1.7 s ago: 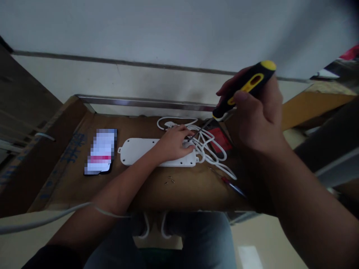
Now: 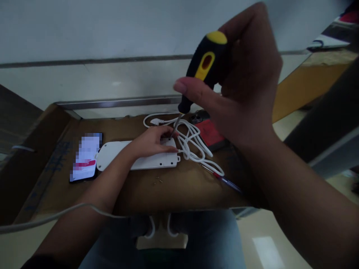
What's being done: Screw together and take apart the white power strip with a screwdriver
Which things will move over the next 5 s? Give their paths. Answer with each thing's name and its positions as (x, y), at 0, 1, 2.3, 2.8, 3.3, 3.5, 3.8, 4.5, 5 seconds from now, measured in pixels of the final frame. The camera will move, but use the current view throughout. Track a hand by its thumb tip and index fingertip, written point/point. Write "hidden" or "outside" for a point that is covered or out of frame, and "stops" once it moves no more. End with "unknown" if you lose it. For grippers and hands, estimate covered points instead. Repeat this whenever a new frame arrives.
black and yellow screwdriver: (194, 82) (183, 86) (181, 84) (177, 84) (189, 81) (190, 80) (191, 78) (194, 75) (220, 60)
left hand: (179, 152)/(177, 137) (180, 140)/(175, 133) (179, 133)/(174, 136) (161, 131)/(170, 126) (158, 133)/(165, 125) (158, 132)/(165, 124) (161, 129)/(167, 124) (156, 127)/(164, 125) (172, 135)/(175, 132)
right hand: (175, 87)/(213, 62) (164, 97)/(176, 71) (168, 82)/(193, 77) (169, 84)/(187, 76) (191, 69)/(198, 66) unknown

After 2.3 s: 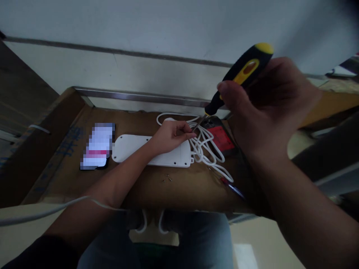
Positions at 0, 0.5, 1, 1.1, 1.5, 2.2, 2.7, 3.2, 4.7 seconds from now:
black and yellow screwdriver: (227, 91) (223, 90) (235, 89) (236, 89) (239, 87) (244, 84) (268, 75) (271, 74) (270, 79)
left hand: (197, 135)/(190, 138) (176, 130)/(187, 127) (174, 132)/(183, 126) (175, 131)/(183, 124) (177, 129)/(185, 125) (173, 126)/(181, 125) (188, 136)/(190, 134) (187, 134)/(187, 134) (175, 129)/(183, 124)
right hand: (217, 87)/(237, 86) (218, 89)/(233, 84) (246, 79)/(247, 77) unknown

